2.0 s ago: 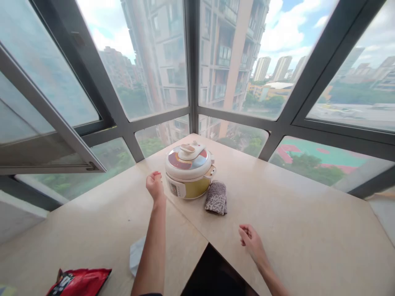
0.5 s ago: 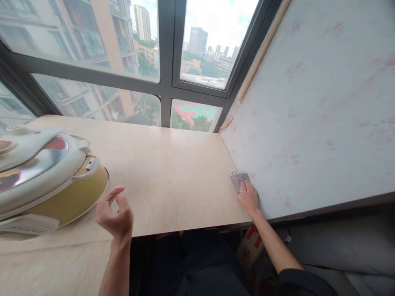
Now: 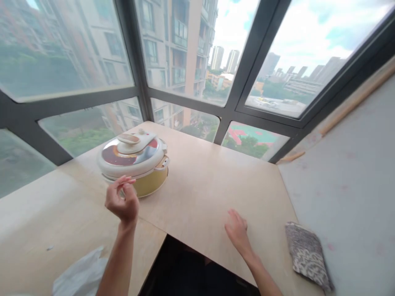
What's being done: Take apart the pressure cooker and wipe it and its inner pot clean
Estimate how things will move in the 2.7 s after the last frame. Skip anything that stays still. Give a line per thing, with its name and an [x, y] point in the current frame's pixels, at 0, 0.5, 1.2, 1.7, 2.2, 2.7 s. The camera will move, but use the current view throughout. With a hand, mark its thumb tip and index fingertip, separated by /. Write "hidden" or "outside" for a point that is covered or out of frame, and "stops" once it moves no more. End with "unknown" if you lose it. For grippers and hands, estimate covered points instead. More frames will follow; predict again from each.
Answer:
cream and yellow pressure cooker body: [141, 176] [141, 176] [147, 185] [188, 202] [207, 210] [210, 211]
white and maroon cooker lid: [131, 152] [131, 152] [145, 162] [191, 177] [210, 186] [208, 185]
right hand: [228, 224]/[227, 212] [165, 164]/[168, 167] [177, 166]/[181, 171] [226, 184]/[226, 190] [253, 197]/[248, 201] [256, 199]/[246, 207]

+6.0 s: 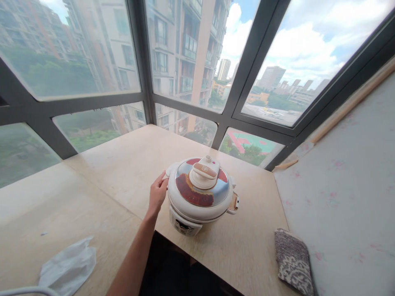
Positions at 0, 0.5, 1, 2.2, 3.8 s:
left hand: [170, 179]/[166, 171] [167, 185]/[168, 182] [167, 175]/[168, 170] [171, 171]/[172, 166] [170, 173]/[171, 167]

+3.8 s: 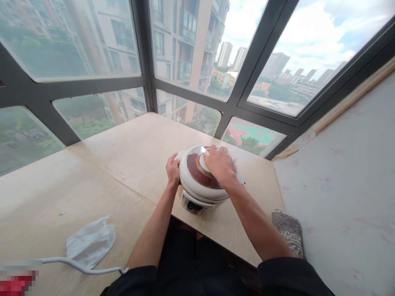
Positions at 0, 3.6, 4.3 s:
cream and yellow pressure cooker body: [204, 193] [203, 182] [206, 180]
white and maroon cooker lid: [207, 171] [256, 168] [261, 169]
right hand: [204, 153]/[212, 150] [255, 165]/[258, 159] [242, 178]/[234, 175]

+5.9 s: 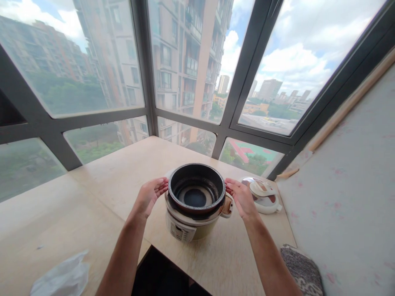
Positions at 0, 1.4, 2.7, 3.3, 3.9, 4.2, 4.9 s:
black-lined inner pot: [196, 191] [287, 253] [265, 224] stops
grey patterned cloth: [302, 271] [302, 271] [302, 271] [303, 278] outside outside [254, 272]
left hand: [163, 180]/[167, 179] [254, 247]/[250, 232] [254, 230]/[249, 223] [255, 263]/[252, 257] outside/[256, 295] outside/[257, 282] outside/[244, 251]
right hand: [227, 183]/[225, 180] [337, 269]/[334, 257] [293, 226]/[291, 219] [292, 280]/[309, 275] outside/[272, 291] outside/[270, 283] outside/[272, 276]

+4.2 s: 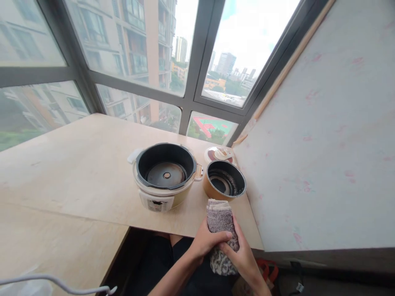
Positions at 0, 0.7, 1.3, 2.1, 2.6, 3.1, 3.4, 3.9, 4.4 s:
cream and yellow pressure cooker body: [165, 176] [165, 176] [165, 176] [170, 179] [174, 178] [174, 178] [172, 179] [170, 181] [172, 183]
grey patterned cloth: [222, 233] [225, 205] [206, 167] [150, 162] [143, 176] [155, 161] [149, 165] [147, 176] [155, 178]
left hand: [231, 233]/[223, 216] [230, 229]/[214, 198] [156, 185]/[162, 181] [139, 151]/[143, 152] [138, 151]/[141, 151] [138, 152]/[140, 151] [138, 151]/[140, 151] [133, 158]/[135, 156] [132, 162]/[134, 161]
right hand: [222, 240]/[230, 213] [220, 237]/[232, 207] [215, 171]/[218, 161] [151, 165]/[152, 157] [170, 186]/[157, 186] [167, 162]/[164, 149] [157, 167]/[152, 152] [162, 187]/[148, 174] [167, 183]/[159, 168]

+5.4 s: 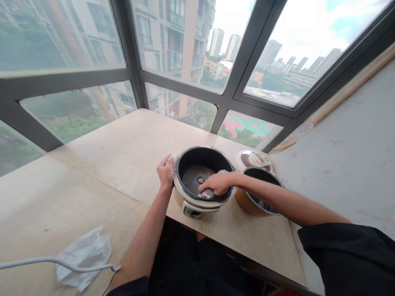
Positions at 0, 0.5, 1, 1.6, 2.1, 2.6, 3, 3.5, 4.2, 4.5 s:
grey patterned cloth: [209, 191] [209, 162] [186, 176] [200, 189] [188, 174] [206, 174] [217, 183] [208, 168] [206, 190] [217, 169]
right hand: [215, 192]/[199, 196] [205, 169]/[203, 173] [193, 174]/[186, 172] [209, 189]/[201, 183] [191, 170]/[184, 167] [204, 169]/[202, 166] [213, 180]/[212, 174] [207, 164]/[200, 156] [213, 194]/[202, 194] [210, 176]/[209, 179]

